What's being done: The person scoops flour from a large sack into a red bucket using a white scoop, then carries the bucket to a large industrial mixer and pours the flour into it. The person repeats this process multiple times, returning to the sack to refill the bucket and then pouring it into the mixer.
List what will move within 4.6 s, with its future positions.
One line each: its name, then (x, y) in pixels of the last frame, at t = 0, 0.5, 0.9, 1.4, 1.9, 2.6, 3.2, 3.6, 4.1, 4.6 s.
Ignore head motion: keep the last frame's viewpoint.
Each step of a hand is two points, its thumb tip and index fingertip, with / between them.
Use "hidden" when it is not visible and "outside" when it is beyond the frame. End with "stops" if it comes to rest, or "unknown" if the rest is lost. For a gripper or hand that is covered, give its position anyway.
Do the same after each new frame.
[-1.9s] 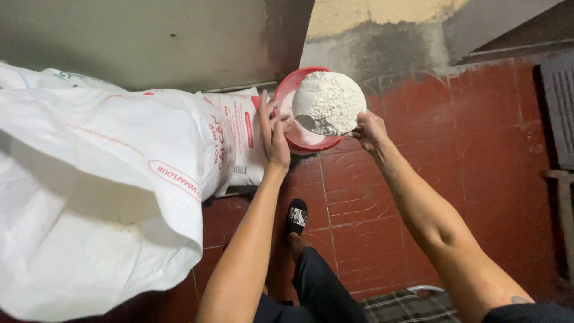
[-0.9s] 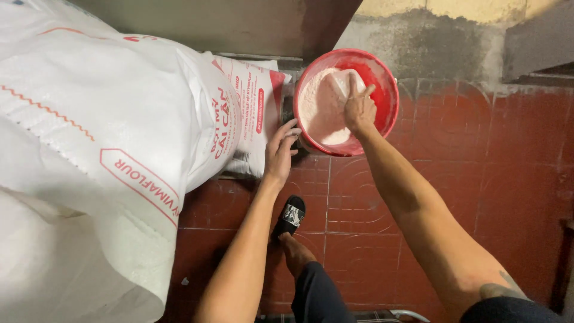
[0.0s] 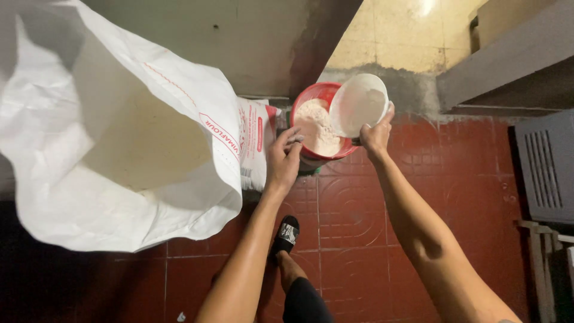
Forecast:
white plastic scoop: (359, 106) (302, 55) (116, 152) (186, 102) (224, 113) (219, 146) (216, 155) (185, 154) (182, 126) (182, 137)
white flour sack with red lettering: (126, 135) (126, 135) (156, 128) (167, 122) (158, 134) (149, 134) (146, 136) (143, 141) (148, 139) (145, 148)
left hand: (298, 142)/(299, 127) (141, 159)/(137, 141) (63, 162)/(47, 140) (34, 105)/(27, 109) (24, 102)/(21, 111) (35, 94)/(36, 108) (34, 100)/(38, 119) (48, 106)/(43, 119) (42, 103)/(38, 92) (98, 177)/(77, 177)
right hand: (366, 124)/(394, 97) (336, 118)/(364, 60) (168, 158)/(113, 110) (199, 106)/(161, 95) (235, 125)/(224, 95) (221, 156)/(237, 145) (212, 150)/(236, 143) (200, 140)/(203, 136) (211, 144)/(211, 140) (214, 156)/(213, 146)

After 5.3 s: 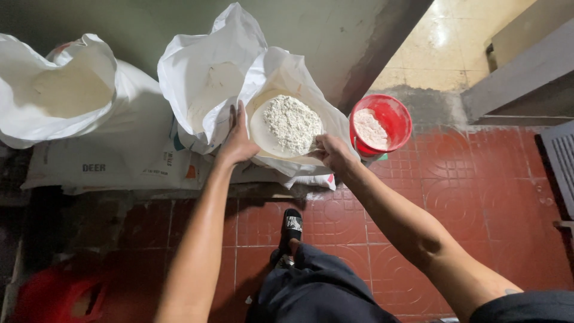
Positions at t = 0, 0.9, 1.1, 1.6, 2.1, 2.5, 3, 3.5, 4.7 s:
white plastic scoop: (286, 127) (369, 86) (409, 87) (397, 116) (384, 122) (381, 119) (382, 119) (386, 118) (416, 93)
left hand: (256, 147)/(235, 101) (296, 92)/(287, 47) (352, 77)/(353, 38) (384, 109)/(378, 89) (363, 141)/(363, 132) (361, 155)/(361, 146) (362, 177)/(361, 168) (366, 177)/(366, 168) (371, 161)/(370, 153)
right hand: (317, 138)/(314, 142) (408, 108)/(405, 113) (444, 106)/(439, 112) (419, 128)/(414, 122) (395, 129)/(401, 122) (387, 123)/(398, 106) (400, 111)/(400, 102) (408, 104)/(406, 101) (428, 107)/(436, 89)

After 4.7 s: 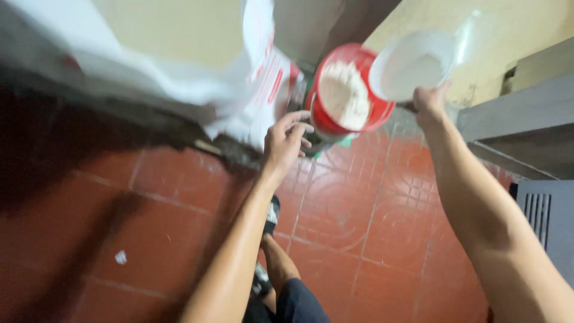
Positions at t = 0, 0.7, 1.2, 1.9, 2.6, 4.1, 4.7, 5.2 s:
white plastic scoop: (412, 66) outside (171, 31) outside (446, 11) (384, 85) (391, 83) (390, 76)
white flour sack with red lettering: (161, 49) (184, 34) outside outside outside stops
left hand: (303, 126)/(309, 114) outside outside outside outside (308, 180)/(312, 174) (309, 179)/(314, 172) (314, 168)/(319, 164)
right hand: (418, 91)/(439, 71) outside (191, 39)/outside outside (478, 45)/(484, 18) (407, 79)/(414, 58) (408, 80)/(403, 67) (404, 91)/(421, 56)

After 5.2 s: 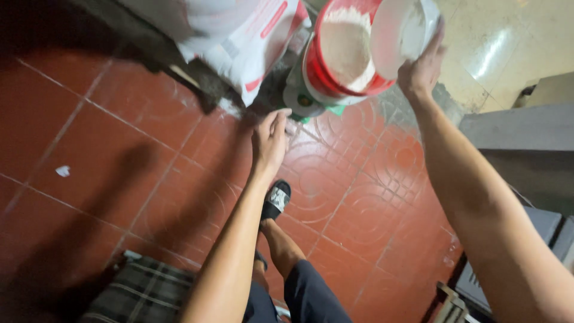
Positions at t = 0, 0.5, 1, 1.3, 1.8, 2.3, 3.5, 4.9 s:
white plastic scoop: (404, 36) outside outside outside hidden hidden hidden hidden
red bucket with white handle: (348, 52) (348, 52) (348, 52) (348, 52) (345, 50) (349, 52) outside outside
left hand: (282, 114)/(291, 112) outside unknown
right hand: (413, 61)/(445, 19) outside unknown

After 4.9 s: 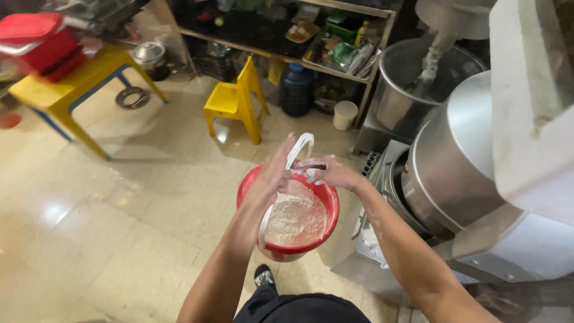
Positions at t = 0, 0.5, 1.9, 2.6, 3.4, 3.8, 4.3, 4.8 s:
red bucket with white handle: (288, 210) (314, 79) (411, 73) (422, 74) (423, 61) (420, 67) (422, 63) (413, 62)
left hand: (290, 137)/(295, 166) (340, 28)/(331, 56) (425, 33)/(425, 40) (415, 48)/(419, 53) (413, 42)/(410, 57) (413, 43)/(408, 60) (413, 42)/(405, 59) (410, 39)/(405, 48)
right hand: (312, 178)/(298, 168) (380, 106)/(376, 106) (409, 98)/(410, 105) (427, 89)/(427, 99) (430, 64)/(443, 78) (445, 73)/(438, 89) (447, 63)/(438, 83) (424, 77)/(419, 84)

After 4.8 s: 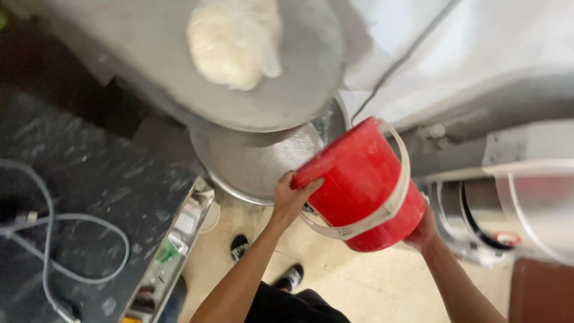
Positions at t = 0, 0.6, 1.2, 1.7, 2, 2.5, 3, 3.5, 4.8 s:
red bucket with white handle: (359, 187) (428, 274) (569, 316) outside outside outside outside outside outside
left hand: (319, 182)/(308, 183) outside outside outside outside outside outside outside outside
right hand: (411, 190)/(388, 187) outside outside outside outside outside outside outside outside

